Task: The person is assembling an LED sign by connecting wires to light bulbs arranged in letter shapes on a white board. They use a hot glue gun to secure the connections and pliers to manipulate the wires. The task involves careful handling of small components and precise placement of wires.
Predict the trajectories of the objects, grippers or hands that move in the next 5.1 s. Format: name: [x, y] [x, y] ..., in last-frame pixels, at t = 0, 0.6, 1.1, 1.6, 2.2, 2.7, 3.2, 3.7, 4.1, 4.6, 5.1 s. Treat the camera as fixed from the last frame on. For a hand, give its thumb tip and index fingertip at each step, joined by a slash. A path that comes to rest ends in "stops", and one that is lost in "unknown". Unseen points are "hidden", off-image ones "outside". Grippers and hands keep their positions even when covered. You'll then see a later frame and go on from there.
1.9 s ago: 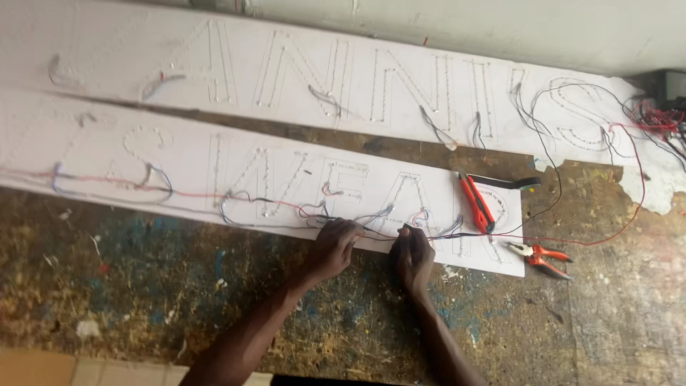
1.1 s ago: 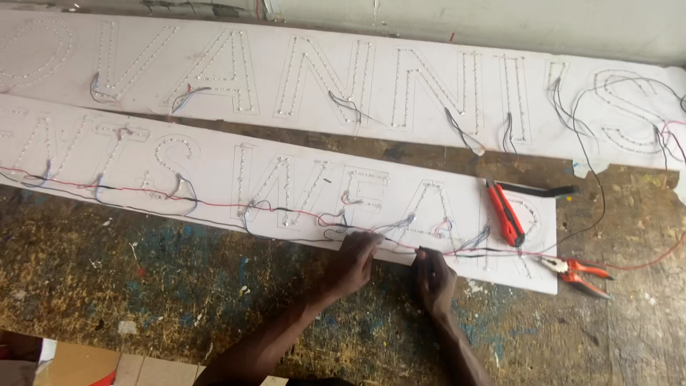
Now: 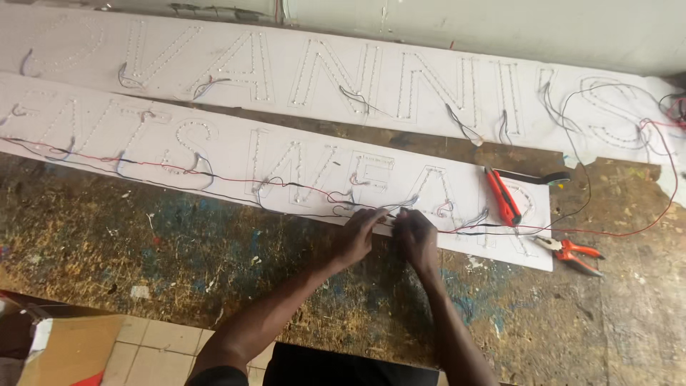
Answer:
strip of black electrical tape: [396, 224] [382, 227] [378, 228] [390, 211] [387, 207] [381, 214] stops
red and black wires: [390, 220] [381, 217] [381, 209] [385, 209] [382, 203] stops
left hand: [370, 228]/[389, 213] [373, 216]/[385, 205] [372, 201]/[379, 194] [382, 212]/[383, 203] [378, 200]/[378, 201] [378, 197]/[376, 197] [372, 201]/[380, 198] [375, 202]/[382, 199] [379, 204]/[386, 191] [374, 198]/[382, 188] [375, 199]/[382, 184]
right hand: [401, 213]/[395, 220] [392, 211]/[386, 213] [380, 213]/[379, 218] [396, 206]/[389, 210] [397, 202]/[391, 205] [381, 204]/[379, 210] [378, 203]/[379, 205] [379, 205]/[380, 207] [377, 204]/[378, 207] [396, 211]/[392, 200] [386, 208]/[378, 207]

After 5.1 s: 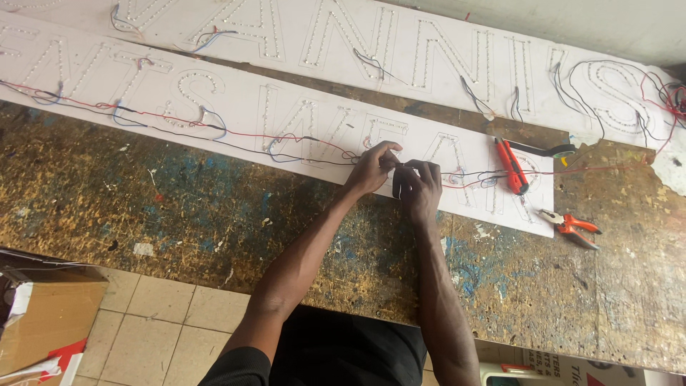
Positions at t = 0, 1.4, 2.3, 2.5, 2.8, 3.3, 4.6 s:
strip of black electrical tape: [397, 181] [392, 170] [403, 161] [402, 159] [405, 160] [401, 171] [399, 172]
left hand: [392, 164]/[401, 148] [390, 169]/[391, 174] [395, 171]/[402, 172] [397, 171]/[403, 170] [393, 171]/[400, 171] [396, 172]/[402, 176] [391, 172]/[398, 177]
right hand: [404, 173]/[396, 172] [405, 164]/[396, 163] [402, 161]/[400, 160] [402, 161]/[400, 161] [414, 154]/[424, 143] [406, 178]/[409, 143] [406, 164]/[398, 170]

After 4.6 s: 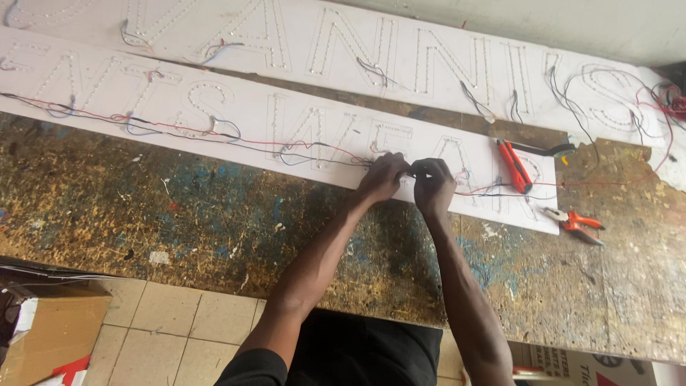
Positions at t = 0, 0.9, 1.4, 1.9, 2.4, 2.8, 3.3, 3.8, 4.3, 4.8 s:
left hand: [403, 171]/[409, 176] [405, 170]/[416, 164] [406, 169]/[409, 170] [408, 169]/[410, 170] [412, 171]/[415, 175] [410, 169]/[406, 178] [406, 170]/[413, 172] stops
right hand: [418, 163]/[411, 168] [413, 153]/[413, 154] [415, 152]/[413, 154] [428, 153]/[443, 143] [417, 170]/[414, 149] [411, 175]/[412, 151] [415, 185]/[415, 167] [419, 163]/[414, 166] [422, 158]/[418, 159] [417, 162]/[421, 159]

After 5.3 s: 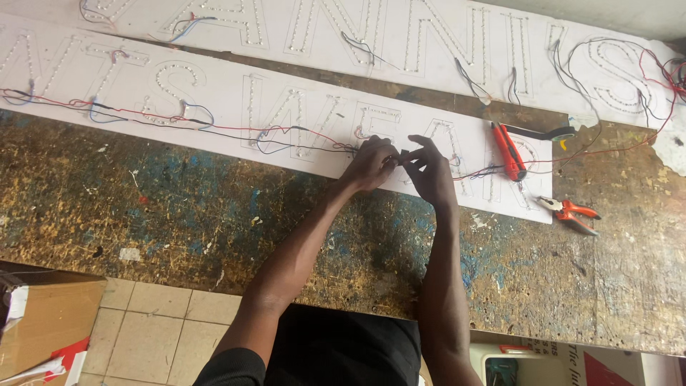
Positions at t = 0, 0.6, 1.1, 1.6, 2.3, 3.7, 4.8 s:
right hand: [408, 165]/[408, 137] [402, 160]/[405, 135] [398, 167]/[401, 147] [401, 159]/[397, 157] [409, 143]/[406, 146] [405, 171]/[403, 148] [403, 164]/[410, 159]

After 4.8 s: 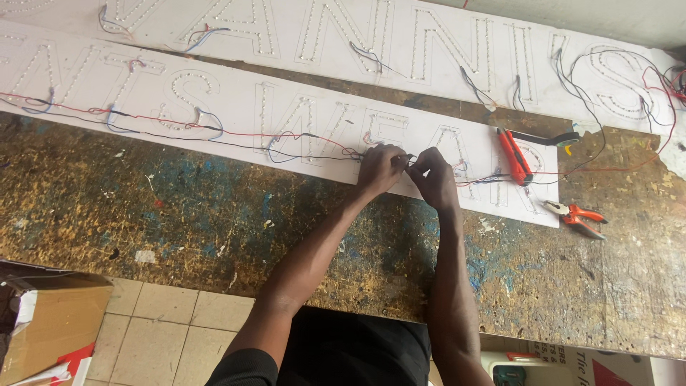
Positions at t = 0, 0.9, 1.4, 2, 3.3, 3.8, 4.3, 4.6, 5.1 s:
strip of black electrical tape: [408, 161] [410, 170] [416, 164] [410, 160] [407, 178] [409, 170] [410, 174] [407, 168] [410, 176]
left hand: [407, 156]/[407, 159] [404, 164]/[415, 155] [413, 163]/[413, 168] [412, 154]/[412, 161] [404, 174]/[410, 168] [408, 166]/[406, 170] [413, 164]/[412, 166] [401, 175]/[412, 143] [402, 174]/[412, 173]
right hand: [411, 168]/[417, 162] [412, 171]/[409, 179] [421, 159]/[424, 173] [411, 168]/[413, 154] [421, 176]/[409, 179] [414, 172]/[407, 171] [409, 182]/[410, 172] [411, 175]/[405, 174] [409, 170]/[403, 173]

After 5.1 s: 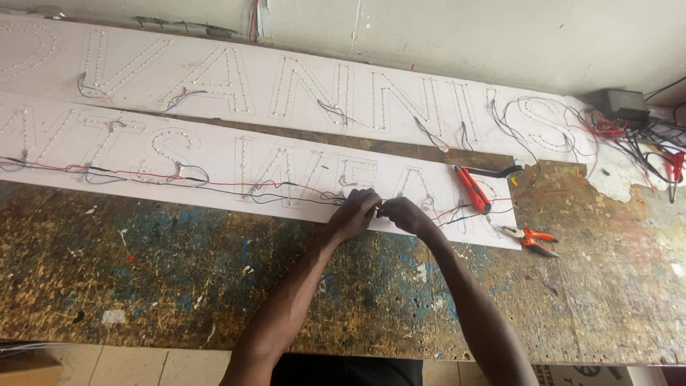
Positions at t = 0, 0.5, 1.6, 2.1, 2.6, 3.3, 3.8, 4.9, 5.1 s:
strip of black electrical tape: [381, 211] [384, 205] [383, 196] stops
left hand: [373, 211]/[382, 209] [380, 213]/[381, 210] [385, 200]/[374, 201] [378, 199]/[375, 204] [378, 196]/[375, 197] [377, 195]/[378, 198] [376, 194]/[374, 193] [379, 202]/[380, 203] [378, 203]/[380, 205]
right hand: [379, 206]/[374, 209] [384, 204]/[381, 212] [381, 193]/[384, 208] [379, 194]/[384, 207] [382, 193]/[385, 209] [388, 202]/[382, 199] [387, 205]/[381, 204] [389, 201]/[390, 194] [386, 206]/[379, 200]

